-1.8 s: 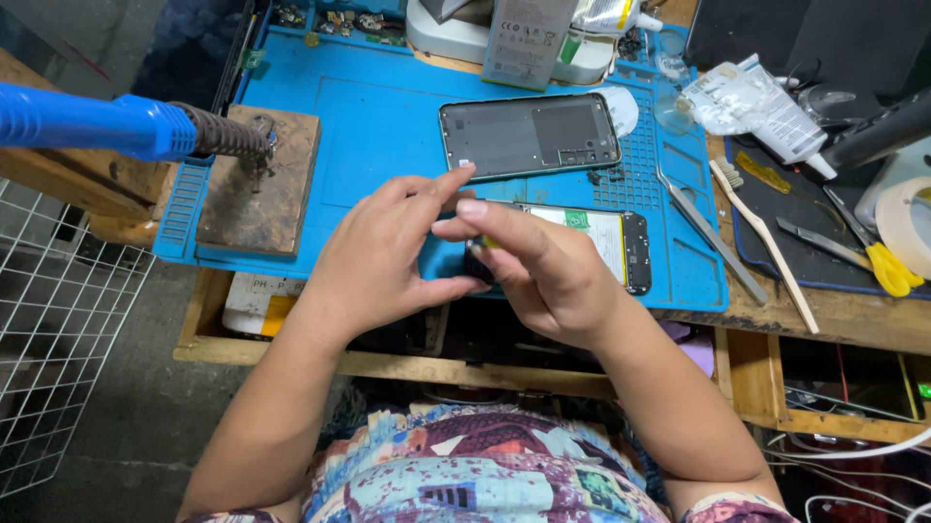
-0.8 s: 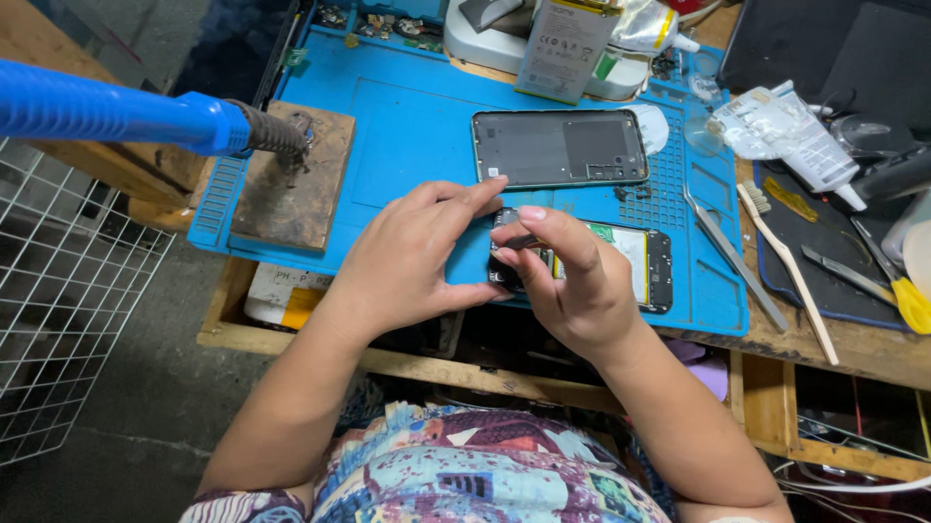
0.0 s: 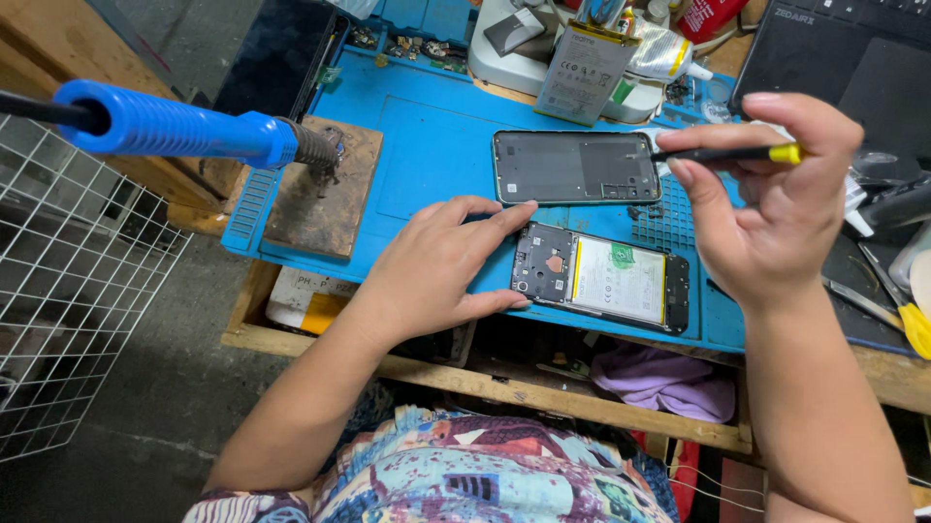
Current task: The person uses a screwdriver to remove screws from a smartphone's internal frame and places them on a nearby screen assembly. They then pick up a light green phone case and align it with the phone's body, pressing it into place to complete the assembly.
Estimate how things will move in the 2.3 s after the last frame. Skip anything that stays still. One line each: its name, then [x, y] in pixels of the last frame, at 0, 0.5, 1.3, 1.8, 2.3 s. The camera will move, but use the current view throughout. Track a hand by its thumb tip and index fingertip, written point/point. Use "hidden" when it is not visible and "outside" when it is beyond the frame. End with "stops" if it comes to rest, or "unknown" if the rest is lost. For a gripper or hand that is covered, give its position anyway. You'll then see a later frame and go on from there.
black precision screwdriver with yellow cap: [720, 154] [740, 131] [737, 130] [737, 134] [750, 129]
left hand: [522, 306]/[529, 204] [522, 309]/[521, 215] [503, 156]/[484, 132] [511, 92]/[501, 78] unknown
right hand: [681, 162]/[764, 116] [710, 137]/[787, 97] [707, 140]/[784, 92] [706, 143]/[783, 93] [714, 139]/[794, 91]

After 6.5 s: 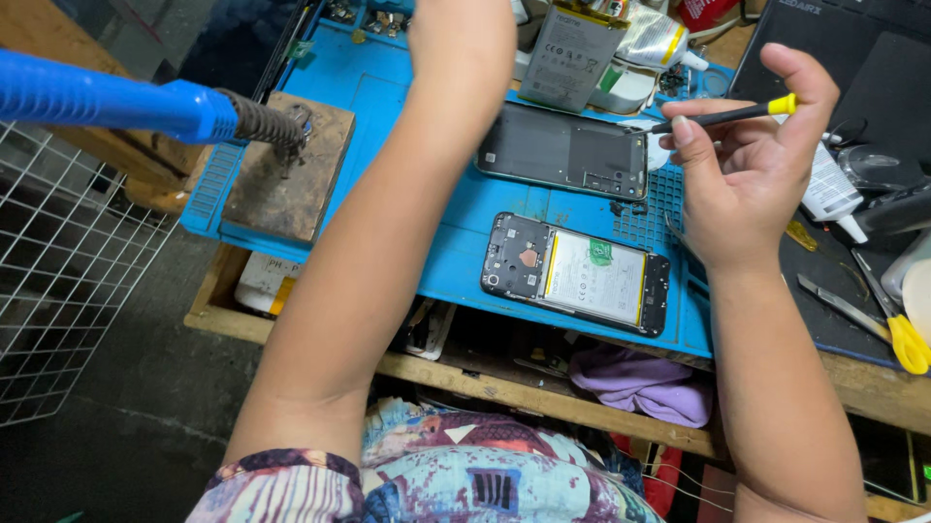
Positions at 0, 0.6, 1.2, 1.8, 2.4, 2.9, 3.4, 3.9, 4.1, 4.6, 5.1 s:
black precision screwdriver with yellow cap: [717, 118] [705, 122] [627, 106] [627, 106] [603, 110] [582, 115] [680, 156] [599, 230] stops
right hand: [682, 133]/[762, 76] [672, 135]/[750, 78] [600, 122]/[649, 56] [597, 112]/[654, 56] [579, 122]/[626, 90] [565, 124]/[606, 93] [657, 159]/[723, 119] [578, 233]/[626, 202] stops

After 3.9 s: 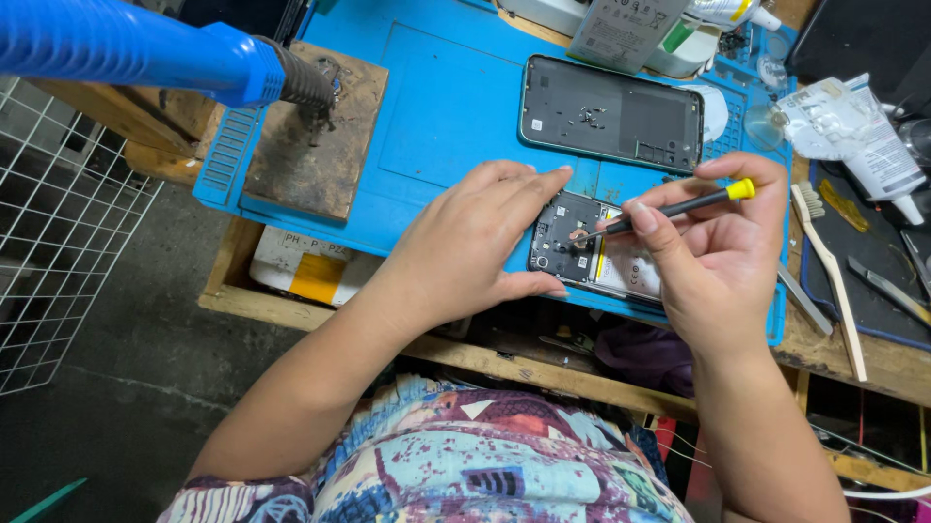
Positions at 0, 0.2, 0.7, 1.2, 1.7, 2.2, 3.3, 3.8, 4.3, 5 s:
black precision screwdriver with yellow cap: [669, 211] [660, 211] [660, 212] [667, 216] [670, 219] [663, 221] [616, 226] [616, 227] [605, 234] [606, 226]
left hand: [560, 295]/[567, 168] [558, 293]/[565, 171] [559, 292]/[566, 173] [562, 292]/[564, 215] [564, 294]/[558, 228] [565, 293]/[565, 210] [561, 293]/[574, 173] stops
right hand: [645, 213]/[705, 180] [640, 209]/[699, 177] [638, 212]/[695, 180] [637, 216]/[702, 184] [635, 220]/[710, 189] [625, 224]/[699, 187] [607, 244]/[631, 188] [582, 239]/[621, 196] [564, 246]/[618, 202] [594, 256]/[624, 195]

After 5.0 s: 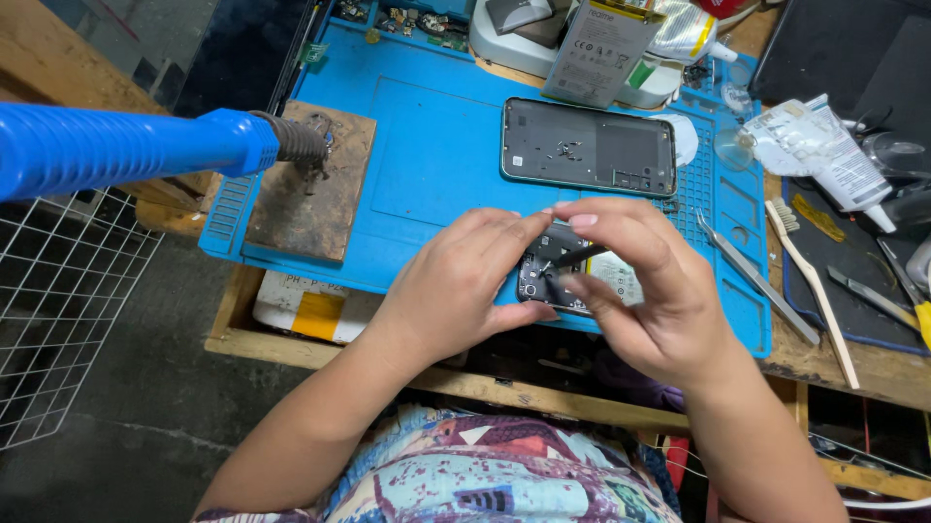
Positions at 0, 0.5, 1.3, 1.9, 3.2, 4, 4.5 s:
black precision screwdriver with yellow cap: [576, 256] [580, 254] [586, 259] [651, 81] [632, 101] [632, 216] [616, 232]
right hand: [570, 283]/[587, 228] [570, 282]/[590, 225] [581, 274]/[610, 224] [623, 112]/[689, 46] [601, 119]/[659, 82] [617, 230]/[688, 133] [595, 248]/[651, 173]

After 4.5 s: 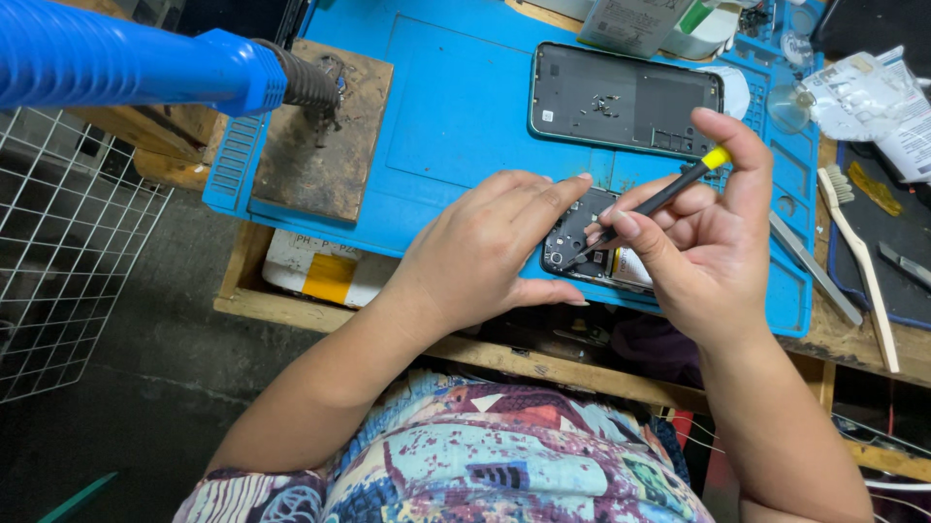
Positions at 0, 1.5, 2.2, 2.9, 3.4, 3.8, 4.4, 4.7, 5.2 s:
black precision screwdriver with yellow cap: [653, 202] [655, 233] [645, 272] [598, 253] [595, 252] [594, 250] [586, 264] [600, 252] [594, 256]
left hand: [578, 305]/[584, 182] [578, 296]/[583, 186] [569, 287]/[584, 187] [571, 291]/[584, 186] [574, 296]/[582, 182] [571, 292]/[584, 175] [567, 295]/[585, 172] [576, 292]/[585, 173] [574, 290]/[585, 174]
right hand: [628, 219]/[700, 136] [620, 251]/[702, 180] [612, 276]/[691, 251] [581, 278]/[613, 220] [589, 274]/[613, 215] [577, 278]/[611, 216] [582, 291]/[600, 242] [573, 267]/[614, 216] [572, 264]/[599, 225]

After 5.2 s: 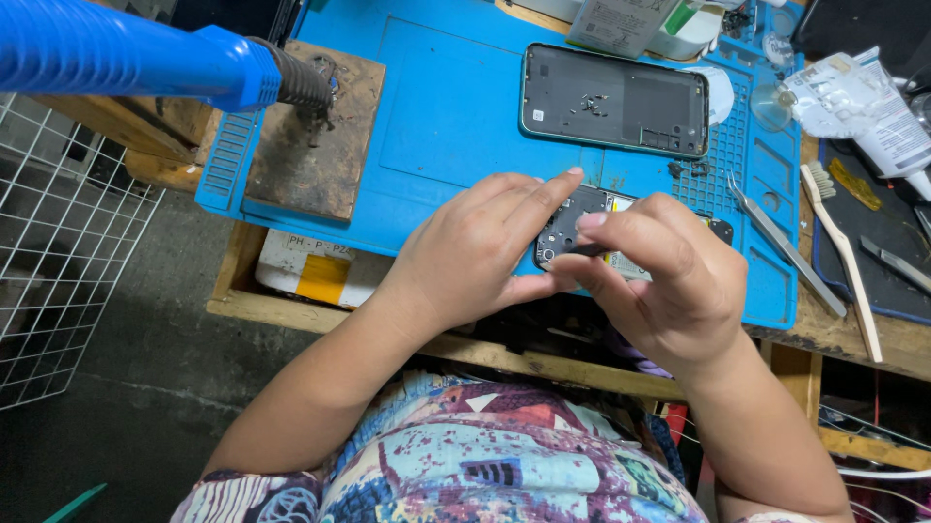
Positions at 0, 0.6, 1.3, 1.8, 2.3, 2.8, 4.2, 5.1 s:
black precision screwdriver with yellow cap: [586, 250] [580, 255] [557, 270] [558, 268] hidden hidden hidden [774, 193]
right hand: [566, 259]/[590, 219] [568, 265]/[584, 223] [573, 282]/[571, 247] [575, 279]/[575, 245] [568, 285]/[572, 248] [572, 277]/[579, 247] [562, 279]/[555, 260] [787, 198]/[809, 195]

